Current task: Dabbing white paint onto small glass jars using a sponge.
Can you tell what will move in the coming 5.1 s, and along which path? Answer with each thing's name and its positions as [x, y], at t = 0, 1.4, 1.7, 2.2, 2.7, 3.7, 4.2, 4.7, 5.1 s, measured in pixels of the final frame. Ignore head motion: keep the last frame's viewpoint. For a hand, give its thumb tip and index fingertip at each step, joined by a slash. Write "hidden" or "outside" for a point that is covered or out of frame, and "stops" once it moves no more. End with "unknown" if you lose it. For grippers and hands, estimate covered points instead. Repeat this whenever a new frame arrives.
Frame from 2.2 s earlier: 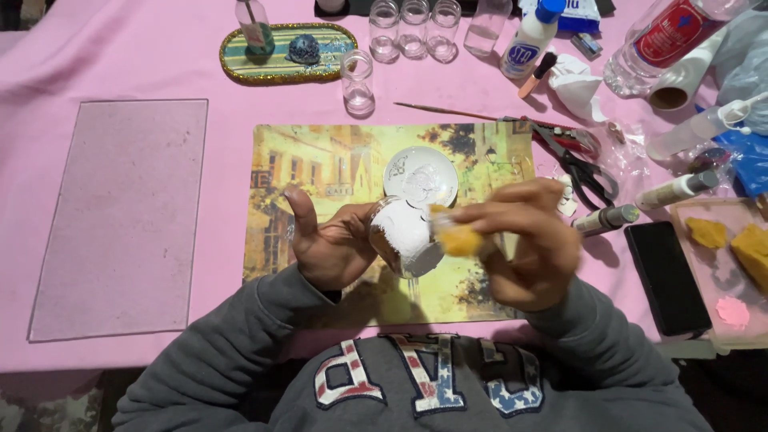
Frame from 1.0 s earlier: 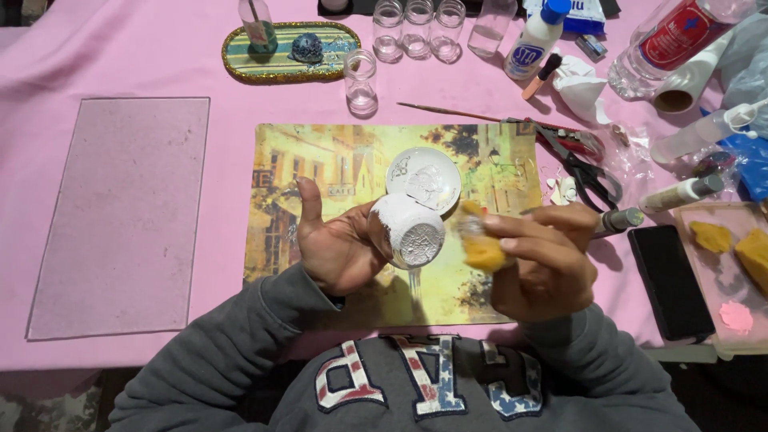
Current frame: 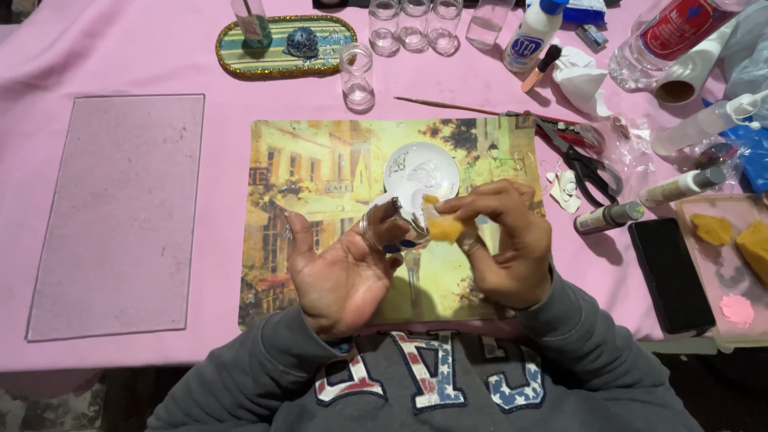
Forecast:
small white-painted glass jar: [397, 223] [414, 202] [409, 200] [409, 200] [408, 200] [410, 205] [412, 209] stops
small yellow sponge piece: [440, 220] [468, 198] [434, 209] [430, 227] [440, 221] [429, 230] [427, 226] [424, 226] [422, 222]
left hand: [293, 213]/[393, 204] [330, 277]/[421, 201] [331, 280]/[414, 200] [350, 283]/[411, 196] [360, 280]/[399, 196] [357, 287]/[418, 214] [361, 241]/[397, 276] [383, 252]/[421, 274] [395, 252]/[447, 219]
right hand: [460, 225]/[461, 214] [484, 198]/[488, 206] [456, 209]/[452, 215] [464, 235]/[449, 240] [469, 226]/[457, 230] [446, 251]/[448, 235] [443, 253]/[441, 254] [436, 249]/[441, 249] [431, 237]/[439, 245]

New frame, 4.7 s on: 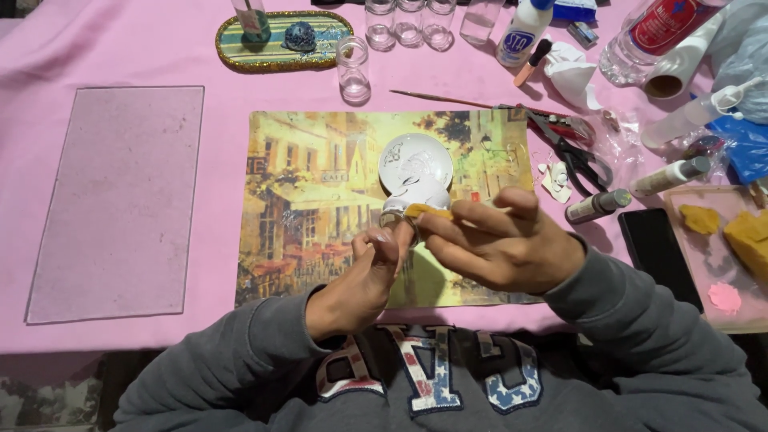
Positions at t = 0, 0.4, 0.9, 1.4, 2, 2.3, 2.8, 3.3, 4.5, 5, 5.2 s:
small yellow sponge piece: [424, 217] [421, 213] [420, 211] [431, 218] [429, 218] [441, 214] [426, 212] [421, 210] [456, 202] [444, 200] [433, 207]
left hand: [382, 242]/[420, 267] [395, 242]/[446, 212] [395, 232]/[433, 192] [367, 196]/[431, 185] [326, 203]/[423, 188] [376, 239]/[426, 258] [406, 280]/[429, 259] [415, 271]/[427, 267] [314, 215]/[418, 177] [315, 216]/[419, 178] [317, 217]/[424, 179]
right hand: [436, 240]/[440, 241] [430, 229]/[439, 236] [442, 229]/[434, 225] [443, 240]/[443, 236] [438, 246]/[440, 238] [460, 236]/[459, 231] [433, 233]/[437, 235] [442, 229]/[433, 231] [489, 211]/[476, 209] [479, 211]/[460, 203] [471, 217]/[448, 217]

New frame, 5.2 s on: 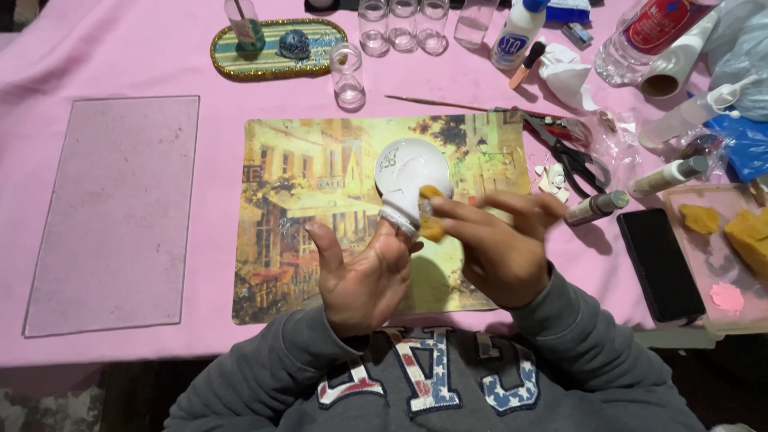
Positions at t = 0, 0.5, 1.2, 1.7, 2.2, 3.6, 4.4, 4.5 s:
small yellow sponge piece: [430, 214] [416, 225] [427, 216] [427, 220] [439, 205] [466, 201] [442, 215] [428, 213]
left hand: [314, 226]/[421, 185] [306, 221]/[411, 182] [309, 219]/[417, 192] [301, 218]/[423, 194] [302, 218]/[417, 194] [305, 200]/[411, 197] stops
right hand: [468, 223]/[445, 223] [448, 241]/[428, 243] [428, 235]/[446, 238] [432, 249]/[442, 247] [471, 206]/[457, 210] [485, 205]/[473, 208] [465, 224]/[446, 226] [461, 229]/[443, 234]

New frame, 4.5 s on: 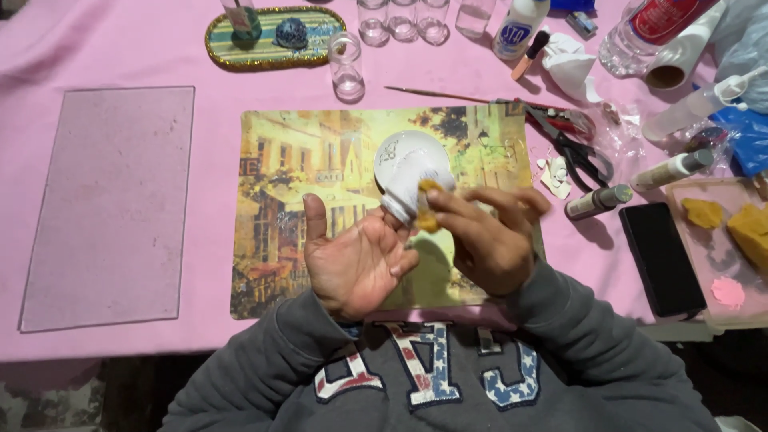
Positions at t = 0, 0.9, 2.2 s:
small white-painted glass jar: [413, 188] [411, 190] [426, 211]
small yellow sponge piece: [427, 206] [447, 210] [518, 194]
left hand: [304, 196]/[405, 193] [301, 194]/[401, 190] [401, 260]/[437, 202]
right hand: [461, 222]/[443, 227] [467, 218]/[458, 223] [524, 196]/[538, 191]

